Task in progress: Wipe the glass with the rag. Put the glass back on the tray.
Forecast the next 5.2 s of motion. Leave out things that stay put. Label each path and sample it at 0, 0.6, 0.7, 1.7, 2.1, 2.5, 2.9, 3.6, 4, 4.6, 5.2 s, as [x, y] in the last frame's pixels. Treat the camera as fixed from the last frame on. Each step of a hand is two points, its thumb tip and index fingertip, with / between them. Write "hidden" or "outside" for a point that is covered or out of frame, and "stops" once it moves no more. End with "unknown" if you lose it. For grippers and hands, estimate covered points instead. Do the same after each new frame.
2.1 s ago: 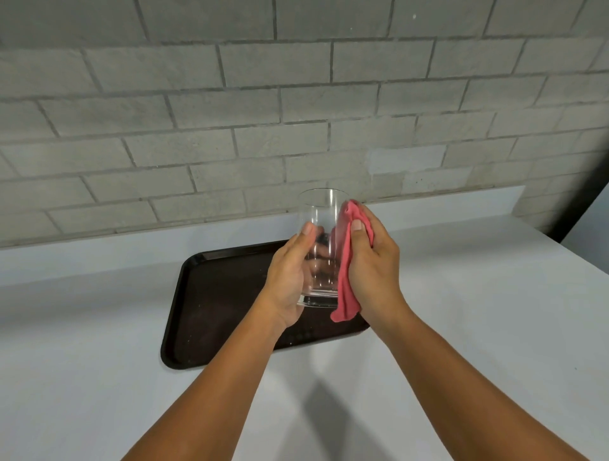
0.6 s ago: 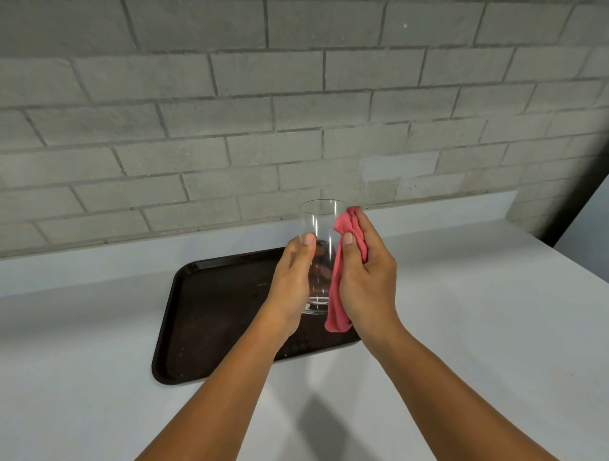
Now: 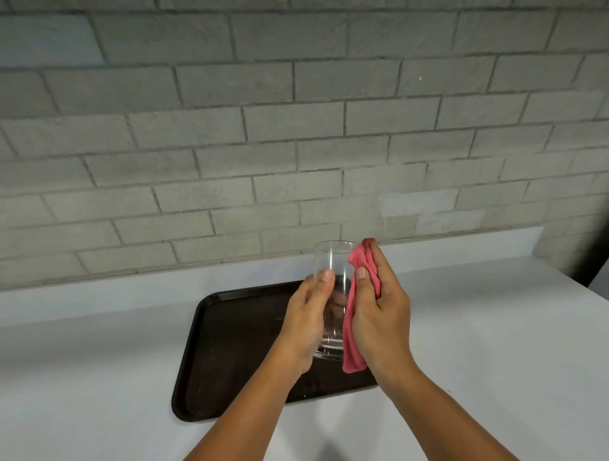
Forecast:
clear drinking glass: [334, 299] [345, 305] [343, 301] [339, 305] [340, 304] [337, 311] [335, 314] [308, 313] [295, 324] [289, 319] [290, 320]
pink rag: [354, 304] [370, 311] [364, 311] [360, 320] [360, 315] [356, 321] [360, 319] [356, 326] [357, 373] [350, 405] [337, 398]
left hand: [333, 271]/[343, 279] [338, 276]/[349, 283] [335, 273]/[349, 282] [344, 284]/[352, 283] [344, 282]/[352, 284] [335, 281]/[347, 286] [331, 283]/[341, 289] [310, 296]/[309, 291] [301, 319]/[283, 306] [301, 325]/[279, 299] [306, 332]/[285, 300]
right hand: [360, 267]/[373, 240] [378, 271]/[379, 248] [371, 274]/[375, 249] [368, 284]/[373, 260] [370, 278]/[373, 255] [365, 281]/[368, 260] [367, 278]/[363, 261] [367, 290]/[365, 275] [355, 331]/[350, 326] [339, 351]/[337, 361] [335, 337]/[334, 358]

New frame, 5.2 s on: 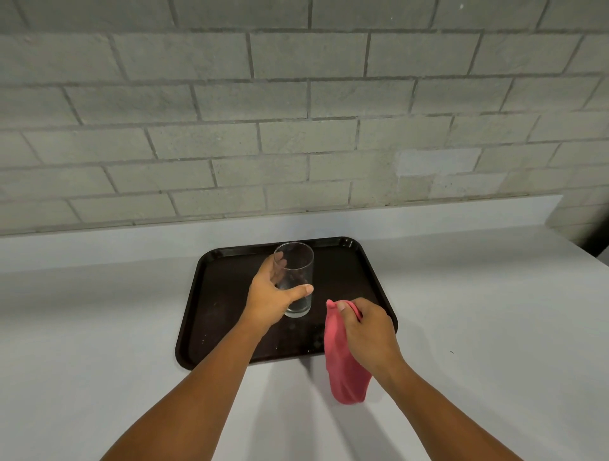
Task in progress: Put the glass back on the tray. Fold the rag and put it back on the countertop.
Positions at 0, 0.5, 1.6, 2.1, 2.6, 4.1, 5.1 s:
pink rag: [342, 355] [317, 326] [220, 333] [175, 344] [124, 366] [103, 367] [114, 364]
left hand: [311, 291]/[291, 258] [287, 289]/[303, 323] [214, 314]/[209, 309] [165, 328]/[167, 320] [115, 351]/[107, 349] [85, 346]/[76, 340] [100, 361]/[99, 329]
right hand: [342, 297]/[341, 317] [339, 277]/[327, 298] [232, 304]/[231, 311] [189, 319]/[188, 317] [156, 348]/[141, 343] [113, 391]/[139, 333] [109, 390]/[130, 331]

